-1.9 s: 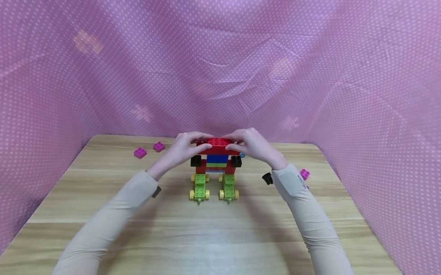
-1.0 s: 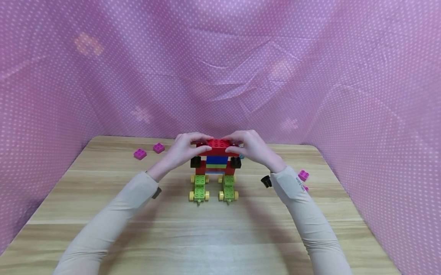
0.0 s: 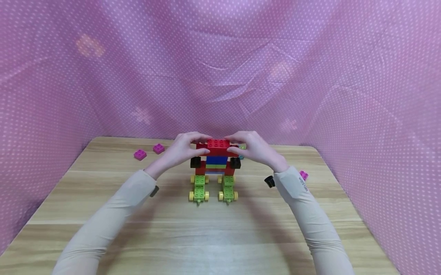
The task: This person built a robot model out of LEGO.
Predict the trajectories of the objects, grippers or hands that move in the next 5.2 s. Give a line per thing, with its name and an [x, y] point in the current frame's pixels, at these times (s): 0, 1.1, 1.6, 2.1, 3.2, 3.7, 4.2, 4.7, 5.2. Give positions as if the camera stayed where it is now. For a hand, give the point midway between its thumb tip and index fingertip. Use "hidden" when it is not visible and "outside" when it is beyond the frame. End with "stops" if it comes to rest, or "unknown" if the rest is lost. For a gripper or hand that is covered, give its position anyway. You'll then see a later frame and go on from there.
pink square brick: [140, 155] [140, 155] [140, 155] [140, 155] [140, 155] [140, 154] [137, 153] [145, 145] [164, 142]
left hand: [208, 144] [167, 140] [144, 144] [138, 148] [137, 156] [136, 157] [134, 154] [143, 146] [159, 141]

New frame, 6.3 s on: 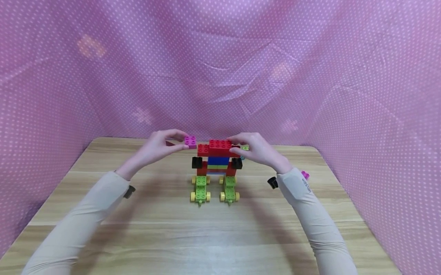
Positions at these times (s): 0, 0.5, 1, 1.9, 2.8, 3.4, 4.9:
left hand: [186, 142] [190, 144] [192, 145] stops

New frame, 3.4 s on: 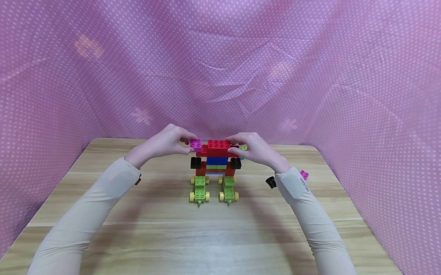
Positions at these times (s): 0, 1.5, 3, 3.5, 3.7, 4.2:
left hand: [192, 145] [192, 146] [178, 138] [156, 137] [156, 141] [158, 152]

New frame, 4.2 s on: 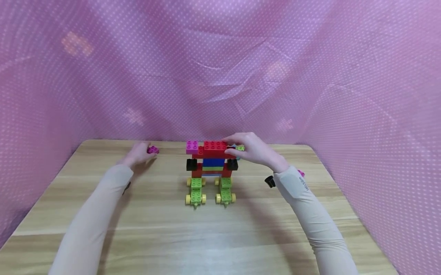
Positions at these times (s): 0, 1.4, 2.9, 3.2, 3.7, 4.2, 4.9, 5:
pink square brick: [153, 150] [156, 150] [171, 140] [176, 139] [182, 140] stops
left hand: [152, 153] [155, 153] [165, 141] [171, 140] [178, 141] [182, 142] stops
right hand: [221, 147] [221, 148] [201, 145] [195, 147] stops

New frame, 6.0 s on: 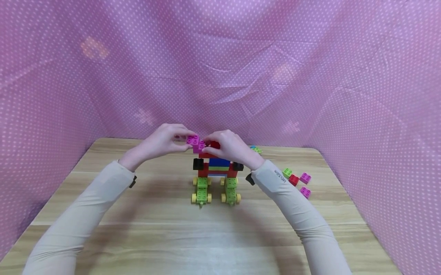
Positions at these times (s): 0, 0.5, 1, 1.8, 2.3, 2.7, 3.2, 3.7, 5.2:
right hand: [199, 147] [199, 147] [200, 147] [199, 147] [199, 147] [199, 147] [199, 147] [201, 146] [300, 160]

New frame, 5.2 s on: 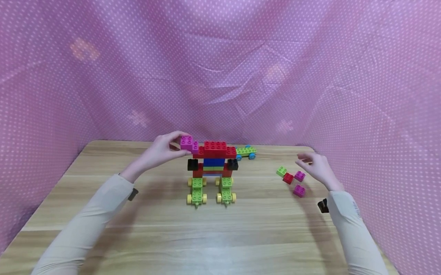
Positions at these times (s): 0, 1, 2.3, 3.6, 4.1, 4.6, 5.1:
pink square brick: [300, 176] [300, 176] [277, 149] [240, 143] [237, 146] stops
right hand: [294, 159] [297, 176] [275, 150] [237, 146] [235, 148] stops

